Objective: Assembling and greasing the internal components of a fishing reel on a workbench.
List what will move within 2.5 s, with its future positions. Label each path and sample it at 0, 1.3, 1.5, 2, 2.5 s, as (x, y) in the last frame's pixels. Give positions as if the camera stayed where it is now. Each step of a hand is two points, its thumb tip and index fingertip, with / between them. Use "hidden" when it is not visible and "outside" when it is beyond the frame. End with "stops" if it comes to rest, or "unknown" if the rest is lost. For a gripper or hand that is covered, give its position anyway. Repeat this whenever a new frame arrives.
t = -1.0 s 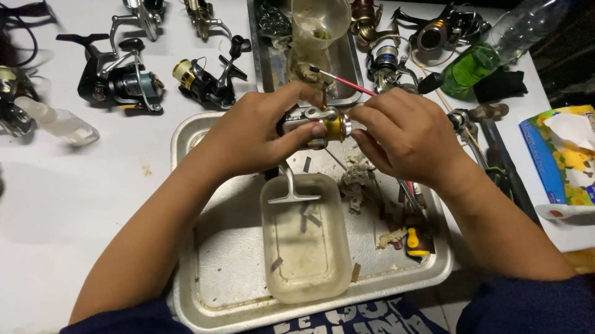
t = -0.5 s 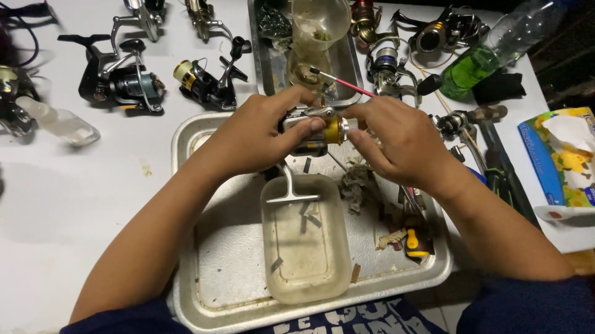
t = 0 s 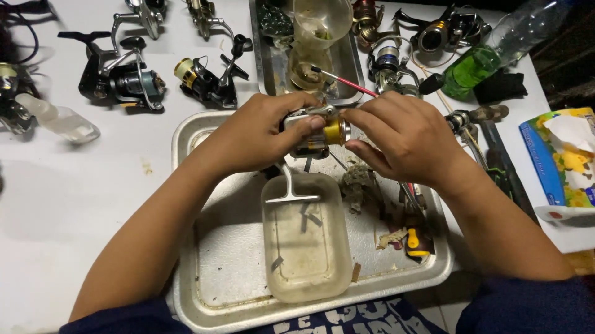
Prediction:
silver fishing reel with gold spool: (309, 132) (276, 77) (271, 74) (246, 77) (244, 88)
left hand: (321, 125)/(325, 113) (262, 49)/(281, 76) (276, 65)/(277, 61) (241, 103)/(240, 75) (249, 62)/(243, 77)
right hand: (345, 141)/(346, 112) (376, 141)/(372, 129) (375, 147)/(372, 132) (377, 157)/(375, 143) (342, 180)/(338, 159)

